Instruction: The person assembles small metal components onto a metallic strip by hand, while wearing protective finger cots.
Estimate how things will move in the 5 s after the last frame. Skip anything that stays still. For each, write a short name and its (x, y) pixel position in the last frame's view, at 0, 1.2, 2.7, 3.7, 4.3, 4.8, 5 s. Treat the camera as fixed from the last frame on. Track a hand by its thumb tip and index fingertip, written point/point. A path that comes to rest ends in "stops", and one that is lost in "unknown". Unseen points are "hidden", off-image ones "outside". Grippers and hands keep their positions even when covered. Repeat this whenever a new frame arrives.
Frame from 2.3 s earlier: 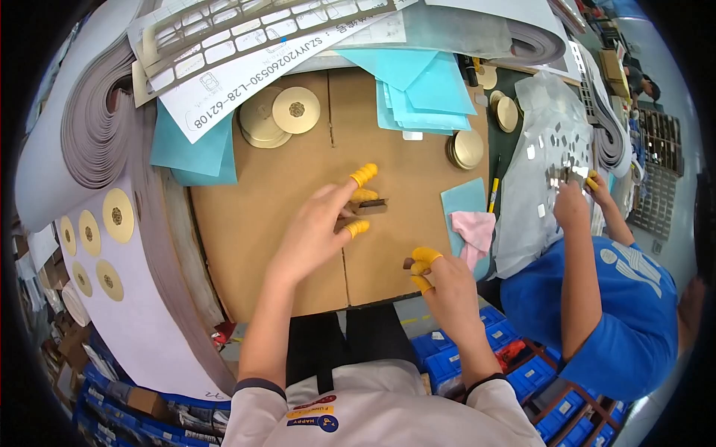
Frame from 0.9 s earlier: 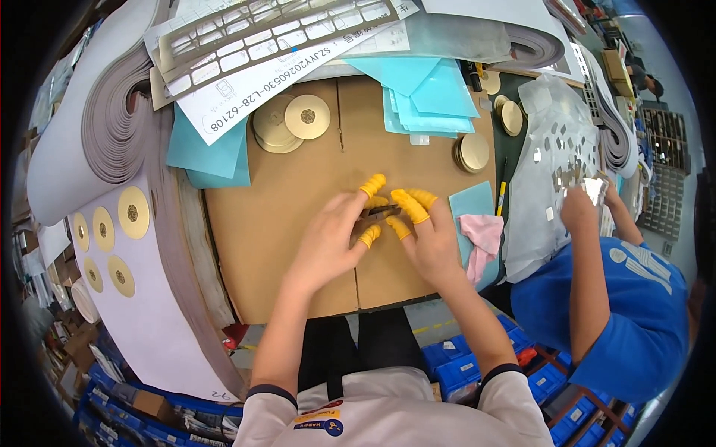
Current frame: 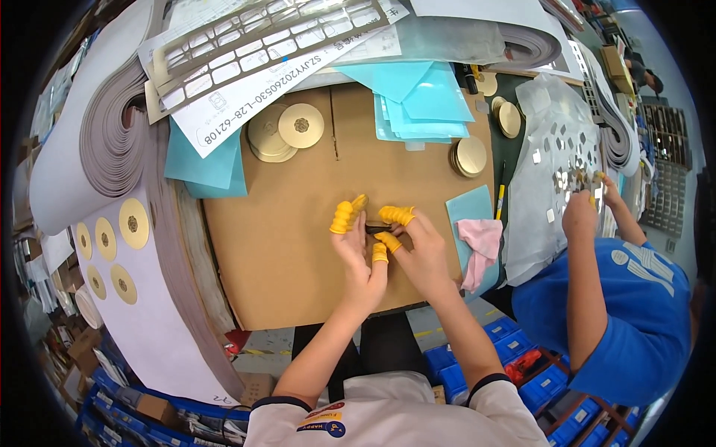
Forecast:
stack of small square metal pieces: (378, 229) (428, 197) (435, 190) stops
long silver metal strip: hidden hidden hidden (512, 71) (527, 78) (587, 59) (639, 83)
left hand: (381, 247)/(347, 207) (376, 244)/(359, 208) (378, 240)/(375, 215) (350, 203)/(328, 168) (334, 218)/(309, 180) (375, 208)/(364, 165) (487, 175)/(472, 112)
right hand: (389, 238)/(388, 217) (435, 206)/(440, 194) (341, 28)/(332, 5) (542, 73)/(554, 76) (548, 80)/(562, 88) (615, 62)/(624, 70) (654, 104)/(657, 101)

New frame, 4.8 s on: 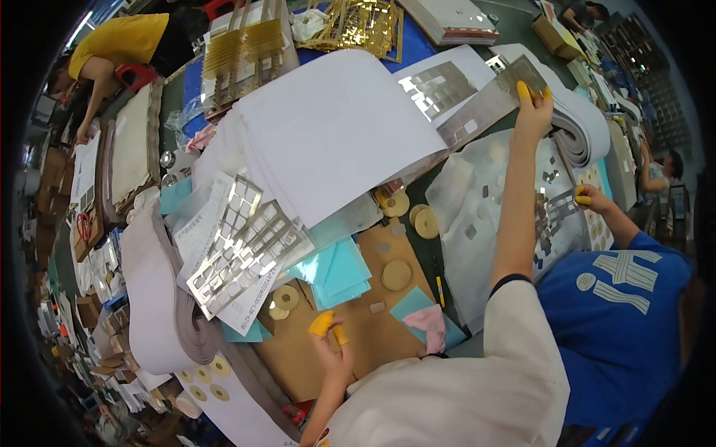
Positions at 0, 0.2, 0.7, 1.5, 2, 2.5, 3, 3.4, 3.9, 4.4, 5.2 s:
long silver metal strip: (491, 104) (534, 131) (434, 315) (353, 386) (347, 368) (354, 368) (348, 393) (338, 395) (325, 355) (314, 363) (311, 361)
left hand: (340, 331)/(323, 316) (387, 308)/(359, 282) (342, 340)/(331, 310) (276, 403)/(268, 406) (286, 393)/(279, 391) (288, 390)/(282, 388) (244, 409)/(229, 401) (278, 393)/(277, 377) (351, 392)/(331, 363) (345, 396)/(319, 368) (347, 386)/(335, 364)
right hand: (521, 87)/(538, 82) (555, 147)/(566, 129) (528, 299)/(524, 277) (451, 354)/(450, 354) (424, 349)/(423, 344) (422, 340)/(424, 339) (425, 379)/(434, 381) (412, 382)/(413, 386) (396, 401)/(392, 407) (387, 407)/(382, 405) (366, 373)/(371, 365)

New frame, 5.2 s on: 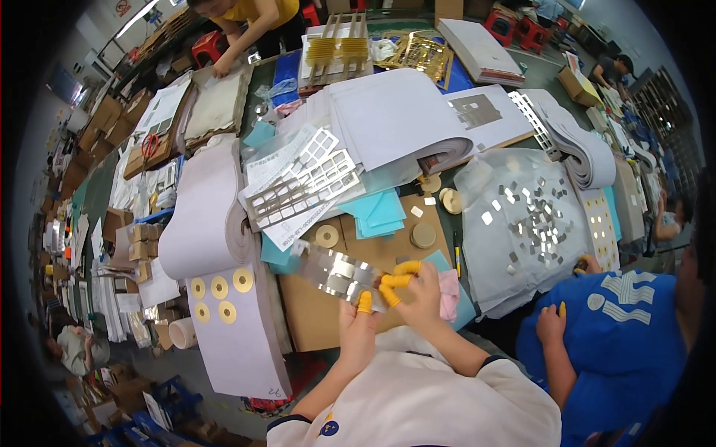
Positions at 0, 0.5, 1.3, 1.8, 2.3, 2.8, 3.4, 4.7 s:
long silver metal strip: (340, 274) (338, 297) (364, 294) (385, 299) stops
long silver metal strip: (477, 114) (477, 114) (477, 114) (477, 114) (475, 120) (482, 133) (490, 141) (356, 275)
left hand: (369, 299)/(363, 277) (362, 316)/(351, 294) (344, 324)/(351, 316) (322, 325)/(305, 320) (326, 315)/(305, 308) (332, 300)/(316, 299) (332, 303)/(315, 293) (276, 299)/(274, 286)
right hand: (388, 290)/(396, 278) (428, 213)/(431, 207) (408, 304)/(406, 291) (433, 271)/(446, 255) (471, 137)/(475, 131) (480, 145)/(490, 146) (506, 141)/(504, 137) (444, 239)/(439, 226)

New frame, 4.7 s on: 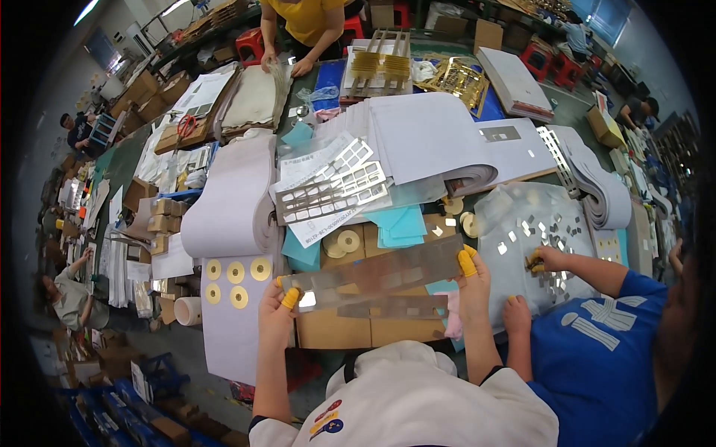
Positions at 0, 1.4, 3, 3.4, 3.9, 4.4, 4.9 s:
long silver metal strip: (375, 277) (395, 308) stops
long silver metal strip: (500, 134) (500, 134) (502, 167) (509, 178) (463, 219) (403, 258) (395, 273)
left hand: (294, 289)/(293, 277) (340, 319)/(333, 302) (342, 295)/(313, 284) (345, 298)/(317, 286) (392, 276)/(381, 252) (337, 294)/(336, 272) (319, 301)/(322, 286)
right hand: (461, 256)/(457, 244) (453, 320)/(458, 312) (507, 184)/(514, 188) (518, 183)/(516, 180) (452, 251)/(460, 239) (471, 259)/(459, 247) (471, 272)/(472, 260)

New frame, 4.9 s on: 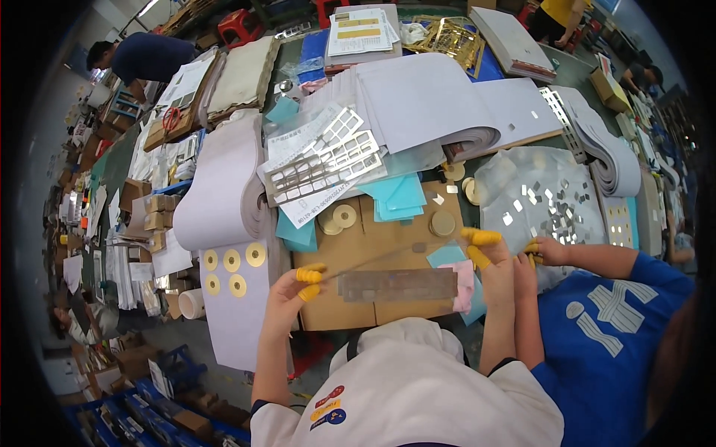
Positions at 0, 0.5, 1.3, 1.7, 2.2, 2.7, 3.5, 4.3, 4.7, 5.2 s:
long silver metal strip: (386, 257) (389, 281) (388, 280) (384, 278) (383, 290) (379, 285) (341, 284) (326, 282) stops
left hand: (313, 287)/(315, 271) (301, 295)/(303, 286) (349, 310)/(340, 293) (355, 307)/(347, 276) (350, 306)/(342, 291) (347, 307)/(346, 301) (339, 302)/(341, 295) (341, 304)/(338, 293) stops
right hand: (472, 249)/(473, 235) (474, 269)/(476, 258) (448, 297)/(456, 271) (445, 300)/(450, 272) (444, 309)/(448, 298) (420, 301)/(429, 283) (385, 292)/(385, 283) (343, 288)/(341, 273) stops

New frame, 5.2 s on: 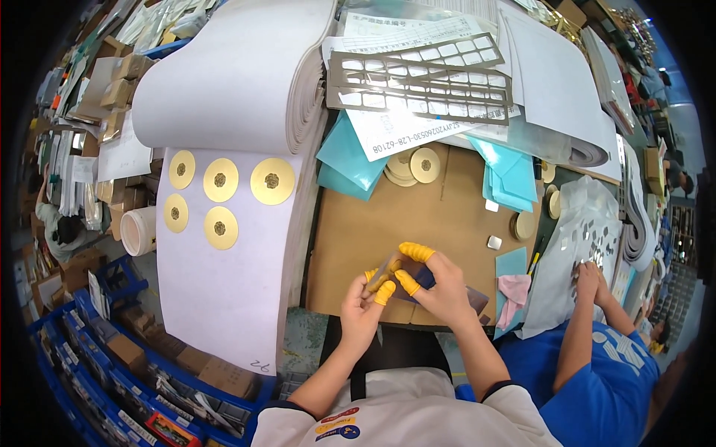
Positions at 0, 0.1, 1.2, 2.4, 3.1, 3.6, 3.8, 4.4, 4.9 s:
long silver metal strip: (421, 278) (421, 278) (419, 282) (441, 293) (401, 280) (408, 279) (406, 276) (402, 276) (398, 272)
left hand: (388, 290)/(381, 272) (387, 289)/(379, 271) (375, 278)/(371, 258) (369, 276)/(364, 255) (359, 273)/(357, 259) (374, 279)/(365, 260) (376, 279)/(367, 260) (366, 279)/(360, 261) (365, 280)/(357, 259)
right hand: (403, 276)/(407, 250) (404, 276)/(407, 249) (396, 274)/(402, 259) (387, 269)/(391, 262) (395, 268)/(398, 249) (397, 268)/(402, 259) (398, 267)/(404, 257) (409, 249)/(416, 240) (402, 270)/(411, 250)

